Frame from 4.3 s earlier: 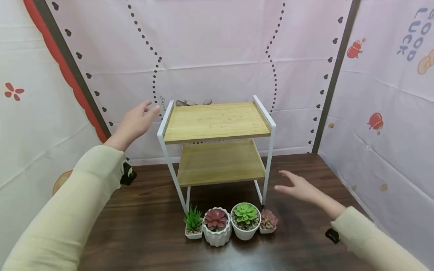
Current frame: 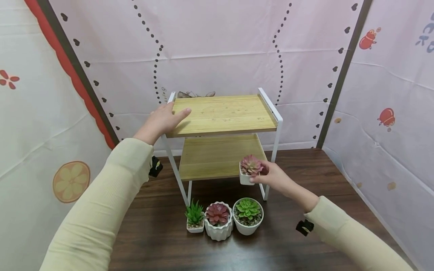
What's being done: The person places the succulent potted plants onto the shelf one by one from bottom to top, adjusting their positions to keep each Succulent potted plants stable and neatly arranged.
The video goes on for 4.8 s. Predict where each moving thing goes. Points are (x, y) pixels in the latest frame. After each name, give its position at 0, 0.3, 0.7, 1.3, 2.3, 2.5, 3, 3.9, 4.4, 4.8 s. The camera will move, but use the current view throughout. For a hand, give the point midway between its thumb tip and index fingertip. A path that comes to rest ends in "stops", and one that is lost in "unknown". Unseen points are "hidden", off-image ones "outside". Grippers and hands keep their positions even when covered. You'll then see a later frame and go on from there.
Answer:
pink succulent in small square white pot: (250, 170) (241, 161) stops
right hand: (242, 171) (232, 160) (231, 158) (232, 158) (243, 163) (246, 171) (248, 201) (242, 212) stops

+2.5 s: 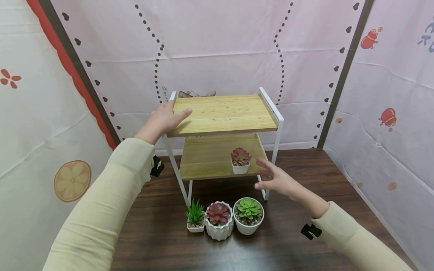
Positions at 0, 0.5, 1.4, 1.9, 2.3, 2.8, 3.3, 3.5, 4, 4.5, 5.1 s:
green rosette succulent in round white pot: (248, 215) (248, 215) (248, 215) (249, 215) (249, 215) (249, 215) (251, 211) (251, 208) (244, 201) (228, 192) (208, 173)
right hand: (247, 171) (249, 200) (243, 211) (242, 212) (242, 212) (242, 212) (244, 207) (244, 204) (237, 197) (222, 185) (202, 167)

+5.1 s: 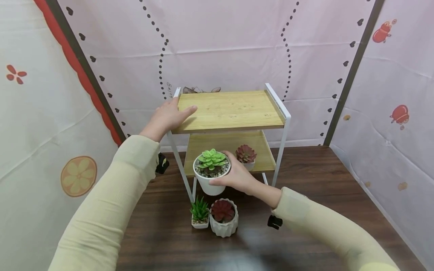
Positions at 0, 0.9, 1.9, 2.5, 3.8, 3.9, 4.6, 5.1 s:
green rosette succulent in round white pot: (212, 171) (201, 158) (201, 154) stops
right hand: (206, 165) (197, 151) (196, 146) (198, 146) (221, 211) (219, 211) (214, 212) (215, 213)

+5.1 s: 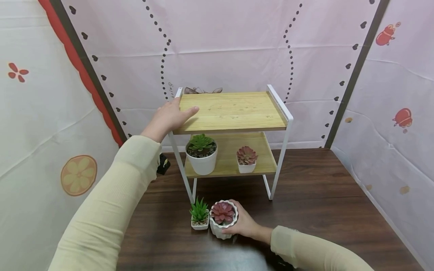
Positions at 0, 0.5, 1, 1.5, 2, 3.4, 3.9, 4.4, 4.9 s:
red succulent in ribbed white pot: (224, 219) (229, 221) (236, 225) (244, 215) (249, 195) (258, 114) (256, 105) (253, 105) (252, 104)
right hand: (215, 214) (220, 217) (227, 220) (234, 209) (239, 187) (250, 105) (246, 98) (243, 98) (242, 97)

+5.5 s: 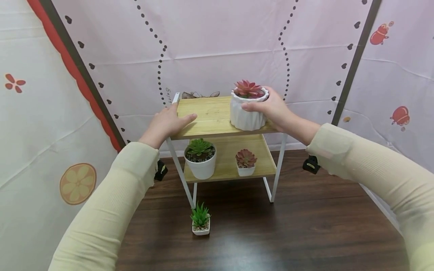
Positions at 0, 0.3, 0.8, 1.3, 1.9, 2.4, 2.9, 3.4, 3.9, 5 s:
right hand: (238, 99) (236, 99) (236, 99) (247, 90) (231, 128) (270, 91) (268, 104) stops

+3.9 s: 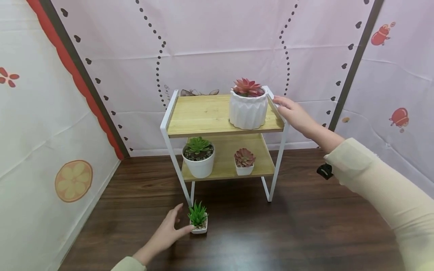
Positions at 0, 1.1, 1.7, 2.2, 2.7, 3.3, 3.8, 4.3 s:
spiky green succulent in small square white pot: (198, 219) (198, 220) (199, 221) (194, 206) (189, 177) (184, 125) (185, 109) (186, 110)
left hand: (180, 211) (190, 221) (189, 221) (185, 207) (180, 181) (178, 132) (176, 115) (176, 119)

